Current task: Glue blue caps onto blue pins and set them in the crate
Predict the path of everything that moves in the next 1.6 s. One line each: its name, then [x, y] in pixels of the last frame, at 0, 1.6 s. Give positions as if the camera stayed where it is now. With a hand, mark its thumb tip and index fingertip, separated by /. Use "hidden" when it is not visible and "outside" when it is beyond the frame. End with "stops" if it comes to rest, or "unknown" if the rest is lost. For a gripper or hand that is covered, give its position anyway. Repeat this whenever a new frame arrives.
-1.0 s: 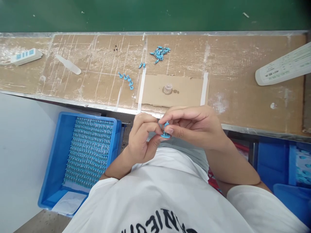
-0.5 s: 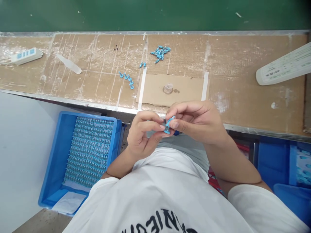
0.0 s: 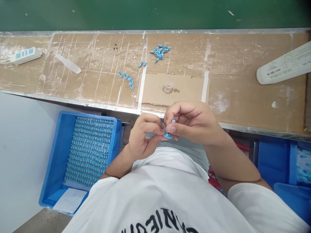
right hand: [168, 132]/[169, 126] [166, 133]/[160, 119]

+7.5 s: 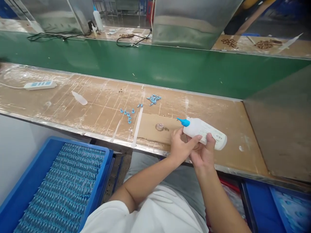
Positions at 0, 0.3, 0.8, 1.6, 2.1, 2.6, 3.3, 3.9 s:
white glue bottle with blue nozzle: [204, 133] [197, 131] [195, 129] [193, 128] [193, 128] [195, 126] [230, 109] [231, 108]
left hand: [201, 134]/[191, 128] [189, 133]/[187, 132] [183, 131]/[185, 135] [180, 130]/[183, 136] [179, 129]/[183, 136] [194, 136]/[186, 127] [236, 119]/[226, 104] [233, 119]/[225, 101]
right hand: [208, 133]/[205, 127] [200, 130]/[195, 126] [198, 127]/[194, 126] [194, 126]/[193, 124] [193, 126]/[193, 125] [210, 127]/[199, 123] [216, 143]/[206, 138] [275, 208]/[266, 201]

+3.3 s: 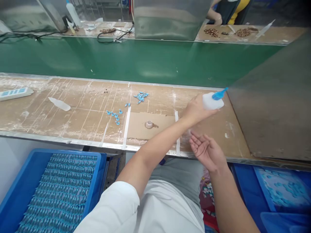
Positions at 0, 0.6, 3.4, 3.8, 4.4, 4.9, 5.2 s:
handful of round blue caps: hidden hidden hidden hidden outside [264, 184] [216, 167]
left hand: [219, 110]/[209, 96] [217, 110]/[208, 93] [205, 147]/[208, 147] [203, 146]/[205, 145] [249, 167]/[249, 160] [242, 157]/[262, 160] [213, 149]/[232, 147]
right hand: [203, 135]/[194, 131] [258, 187]/[251, 182] unknown

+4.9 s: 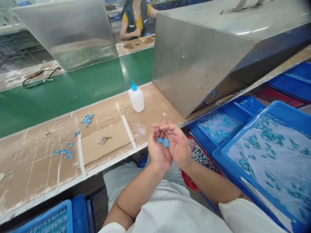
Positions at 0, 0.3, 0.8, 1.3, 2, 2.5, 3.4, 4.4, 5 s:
small blue pin: [78, 133] [78, 133] [78, 133] [78, 133] [78, 133] [81, 135] [82, 135] [110, 132] [101, 137]
round blue cap: hidden hidden hidden [99, 156] [73, 163] [68, 166] [76, 162] [89, 160] [90, 158]
handful of round blue caps: [164, 142] [142, 148] [121, 159] [100, 167] [77, 174] [72, 175] [79, 172] [91, 170] [92, 168]
left hand: [157, 130]/[164, 126] [136, 137]/[144, 128] [120, 148]/[121, 143] [98, 158]/[97, 152] [69, 165]/[73, 159] [66, 168]/[67, 164] [74, 164]/[75, 161] [88, 161]/[87, 158] [90, 160]/[89, 156]
right hand: [178, 131]/[163, 131] [148, 148]/[143, 142] [121, 158]/[119, 158] [98, 158]/[101, 152] [67, 155]/[79, 153] [82, 138]/[84, 134] [85, 135]/[84, 135] [108, 133]/[109, 129] [102, 138]/[101, 137]

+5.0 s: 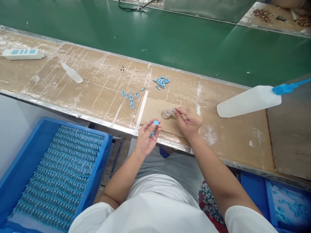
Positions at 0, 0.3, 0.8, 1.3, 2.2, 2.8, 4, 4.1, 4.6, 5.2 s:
small blue pin: [173, 110] [173, 111] [171, 112] [174, 110] [171, 125] [168, 126] [169, 129] [169, 130] [176, 143] [176, 146]
round blue cap: [156, 122] [156, 123] [156, 122] [156, 122] [164, 126] [163, 126] [163, 130] [164, 131] [169, 145] [171, 152]
handful of round blue caps: [153, 133] [153, 133] [153, 133] [153, 132] hidden hidden hidden hidden [158, 144] [158, 148]
left hand: [155, 124]/[155, 120] [155, 124]/[155, 120] [155, 124]/[155, 120] [156, 124]/[156, 120] [165, 128]/[164, 123] [163, 127]/[162, 123] [164, 133]/[162, 127] [165, 133]/[163, 127] [172, 148]/[167, 140] [173, 159]/[164, 148]
right hand: [175, 112]/[174, 110] [175, 113]/[173, 110] [173, 114]/[171, 110] [176, 111]/[176, 108] [172, 129]/[178, 123] [170, 129]/[174, 123] [168, 133]/[171, 129] [168, 134]/[172, 131] [173, 143]/[179, 140] [172, 149]/[177, 140]

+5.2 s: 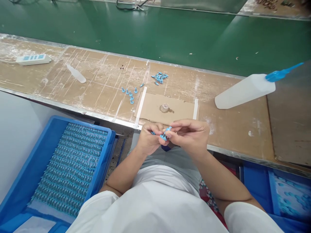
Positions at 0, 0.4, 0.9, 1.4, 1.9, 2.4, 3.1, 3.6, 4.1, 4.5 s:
small blue pin: [168, 130] [167, 130] [161, 129] [159, 117] [151, 113] [133, 78] [130, 82] stops
round blue cap: [164, 137] [160, 135] [155, 135] [153, 118] [147, 114] [131, 81] [131, 84] stops
handful of round blue caps: [153, 133] [152, 132] [147, 132] [138, 129] [132, 127] [127, 125] [118, 122] [125, 123] [130, 124] [135, 125]
round blue cap: hidden hidden hidden hidden hidden hidden hidden [126, 118] [133, 118] [138, 116]
left hand: [165, 141]/[159, 135] [162, 135]/[158, 131] [155, 134]/[153, 130] [151, 121]/[152, 117] [147, 118]/[149, 115] [124, 114]/[128, 110] [113, 113]/[118, 106] [119, 110]/[128, 102] [132, 113]/[134, 111] [135, 113]/[136, 112]
right hand: [165, 134]/[169, 126] [163, 132]/[167, 120] [156, 130]/[159, 119] [159, 122]/[165, 110] [151, 117]/[152, 112] [132, 80]/[134, 78] [134, 78]/[135, 75] [129, 120]/[124, 117] [135, 121]/[130, 119] [140, 117]/[137, 116]

